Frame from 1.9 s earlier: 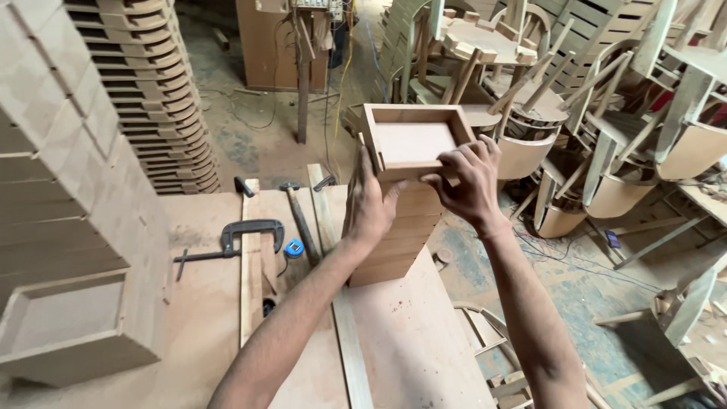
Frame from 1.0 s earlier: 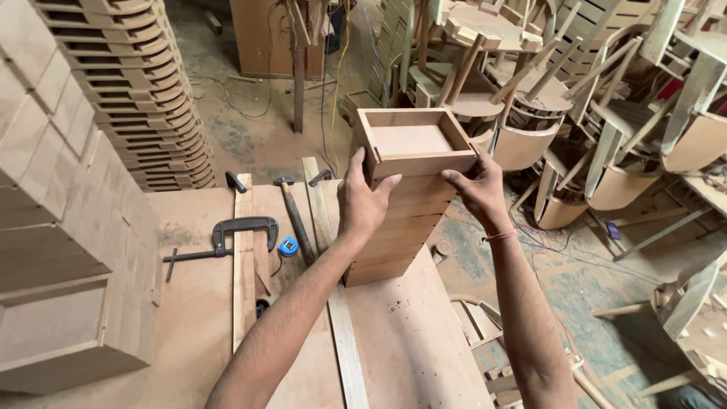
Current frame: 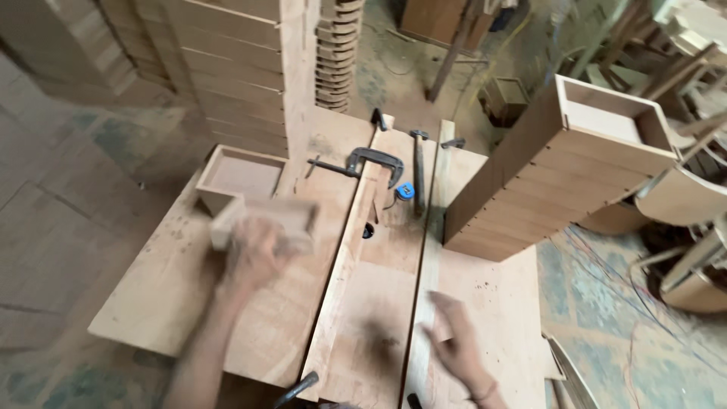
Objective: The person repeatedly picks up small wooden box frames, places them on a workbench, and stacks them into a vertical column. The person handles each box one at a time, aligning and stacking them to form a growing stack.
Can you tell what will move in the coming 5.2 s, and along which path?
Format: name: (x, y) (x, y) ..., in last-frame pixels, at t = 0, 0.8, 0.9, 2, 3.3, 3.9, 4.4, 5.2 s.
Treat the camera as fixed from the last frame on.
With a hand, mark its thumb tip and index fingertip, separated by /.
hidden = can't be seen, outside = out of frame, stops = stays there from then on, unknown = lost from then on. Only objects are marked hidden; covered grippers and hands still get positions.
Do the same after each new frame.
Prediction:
small wooden box frame: (266, 224) (376, 314) (378, 312) (388, 256) (392, 239) (396, 240) (387, 292) (529, 221)
left hand: (308, 251)/(282, 238) (352, 295)/(344, 284) (352, 292)/(345, 283) (363, 233)/(337, 211) (364, 217)/(343, 213) (373, 219)/(373, 202) (367, 295)/(347, 272) (487, 260)/(459, 209)
right hand: (426, 327)/(436, 297) (406, 310)/(411, 305) (406, 309)/(412, 304) (387, 277)/(408, 254) (389, 259)/(409, 238) (398, 252)/(417, 231) (435, 299)/(420, 297) (588, 263)/(620, 230)

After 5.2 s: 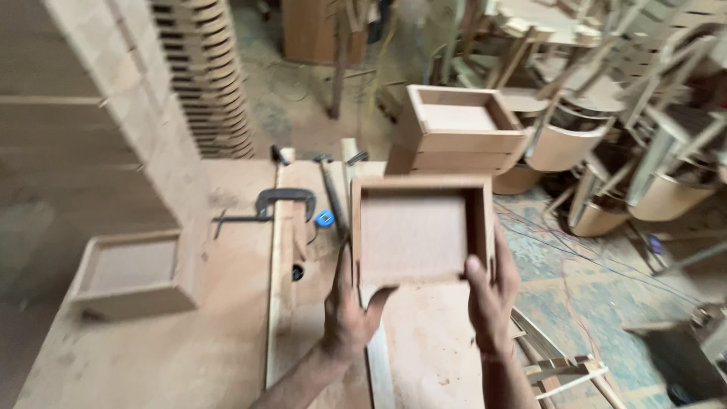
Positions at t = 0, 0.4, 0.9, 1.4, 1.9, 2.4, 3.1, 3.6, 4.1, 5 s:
small wooden box frame: (420, 231) (466, 93) (461, 102) (464, 101) (477, 94) stops
small wooden box frame: (131, 265) (131, 265) (131, 265) (131, 265) (131, 265) (130, 265) (319, 364) (330, 355) (332, 352) (326, 291)
left hand: (391, 285)/(346, 247) (457, 137)/(418, 94) (457, 132)/(423, 98) (456, 133)/(425, 99) (422, 150)/(395, 120) (164, 292)/(130, 274) (299, 360)/(287, 328) (294, 355)/(279, 333) (292, 350)/(275, 337) (285, 279)/(253, 266)
right hand: (472, 262)/(491, 219) (527, 93)/(534, 73) (528, 91)/(515, 99) (548, 78)/(530, 120) (563, 102)/(542, 100) (466, 290)/(473, 276) (329, 373)/(340, 333) (352, 341)/(363, 328) (336, 376)/(351, 339) (326, 312)/(339, 284)

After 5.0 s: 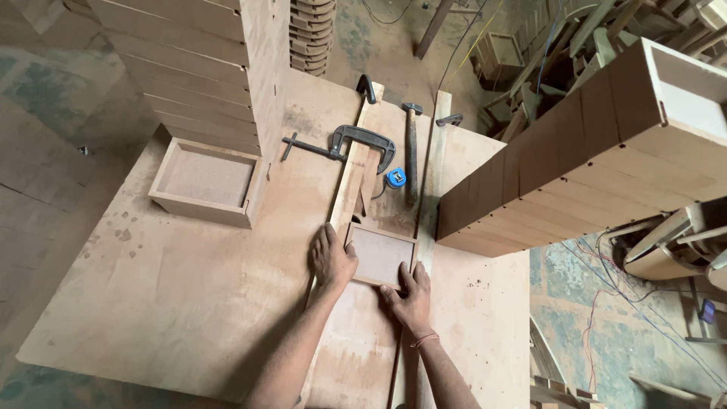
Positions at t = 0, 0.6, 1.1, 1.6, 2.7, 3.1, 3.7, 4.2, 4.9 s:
small wooden box frame: (379, 257) (379, 248) (381, 240) (386, 241) (402, 317) (466, 308) (478, 275) (475, 273) (469, 271)
left hand: (352, 240)/(324, 214) (352, 233)/(325, 212) (352, 227)/(330, 218) (360, 226)/(348, 212) (380, 359)/(353, 311) (452, 335)/(435, 287) (474, 298)/(462, 258) (478, 279)/(462, 230) (456, 254)/(457, 225)
right hand: (382, 286)/(403, 262) (383, 279)/(403, 257) (384, 270)/(404, 247) (387, 268)/(408, 245) (435, 347)/(444, 323) (490, 334)/(509, 314) (484, 295)/(523, 274) (506, 276)/(533, 262) (505, 258)/(514, 244)

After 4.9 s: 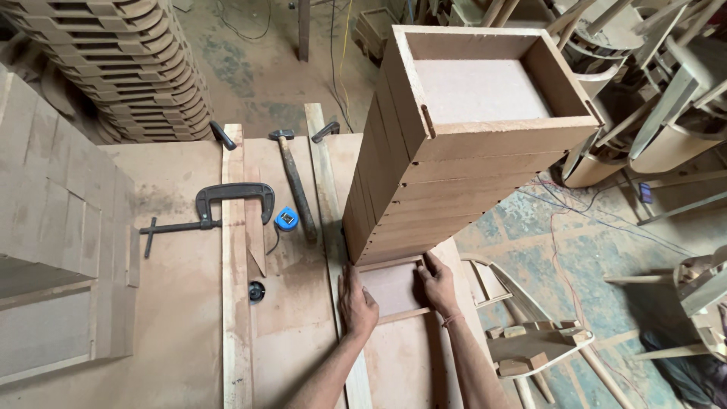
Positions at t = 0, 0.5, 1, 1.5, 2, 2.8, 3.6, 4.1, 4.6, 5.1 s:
small wooden box frame: (392, 290) (393, 288) (404, 278) stops
small wooden box frame: (43, 332) (43, 332) (43, 332) (43, 332) (104, 392) outside (300, 387) (290, 322) (289, 310) (287, 305)
left hand: (363, 287)/(350, 258) (364, 284)/(354, 255) (374, 272)/(362, 240) (191, 336)/(157, 313) outside outside outside/(199, 408) (229, 338)/(181, 328) (230, 324)/(189, 320) (228, 315)/(196, 323)
right hand: (418, 265)/(422, 245) (420, 265)/(425, 246) (426, 252)/(430, 232) (422, 315)/(448, 288) outside outside/(341, 396) outside/(321, 386) (285, 371)/(309, 320) (283, 357)/(305, 308) (280, 347)/(303, 298)

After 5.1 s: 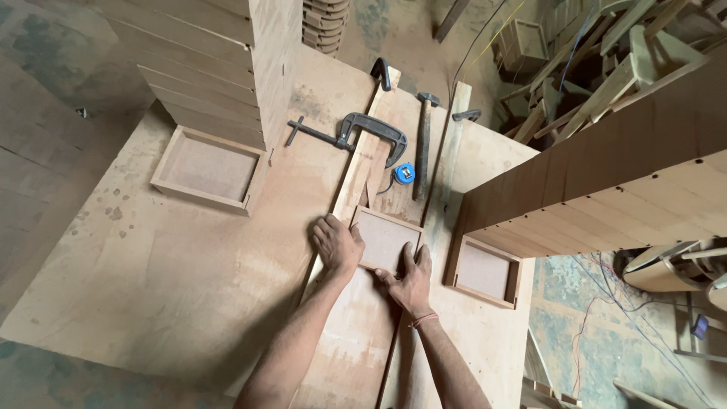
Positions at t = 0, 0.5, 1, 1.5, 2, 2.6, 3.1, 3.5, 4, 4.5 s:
small wooden box frame: (386, 242) (391, 248) (373, 307) (410, 308) (503, 280) (499, 272) stops
small wooden box frame: (209, 168) (209, 168) (209, 168) (209, 168) (209, 168) (209, 168) (209, 168) (220, 205) (327, 339) (354, 325)
left hand: (357, 224)/(332, 217) (365, 230)/(362, 214) (347, 322)/(333, 294) (387, 353)/(368, 308) (491, 306)/(486, 273) (489, 291)/(485, 254) (275, 230)/(252, 186) (273, 261)/(248, 246) (345, 402)/(338, 349) (346, 336)/(323, 290)
right hand: (376, 271)/(410, 243) (390, 268)/(421, 243) (428, 330)/(419, 319) (450, 349)/(455, 328) (548, 299)/(554, 290) (538, 281)/(546, 275) (502, 340)/(503, 329) (397, 361)/(395, 346) (364, 401)/(393, 369) (395, 348)/(397, 334)

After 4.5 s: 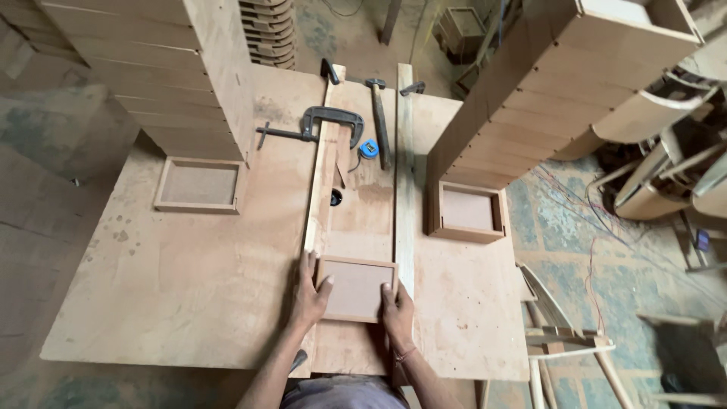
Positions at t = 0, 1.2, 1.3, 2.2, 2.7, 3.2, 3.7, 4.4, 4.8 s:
small wooden box frame: (356, 290) (362, 232) (363, 224) (364, 211) (363, 206) (369, 218) (362, 267) (481, 210) (485, 198)
left hand: (335, 274)/(308, 243) (329, 214)/(299, 198) (330, 206)/(299, 189) (330, 195)/(305, 189) (331, 190)/(313, 185) (338, 211)/(332, 195) (347, 291)/(326, 264) (473, 234)/(447, 197) (475, 217)/(453, 181)
right hand: (386, 284)/(387, 276) (362, 257)/(385, 227) (362, 247)/(385, 220) (359, 230)/(383, 204) (361, 227)/(384, 202) (387, 238)/(411, 212) (395, 275)/(400, 264) (516, 213)/(522, 205) (516, 196)/(521, 189)

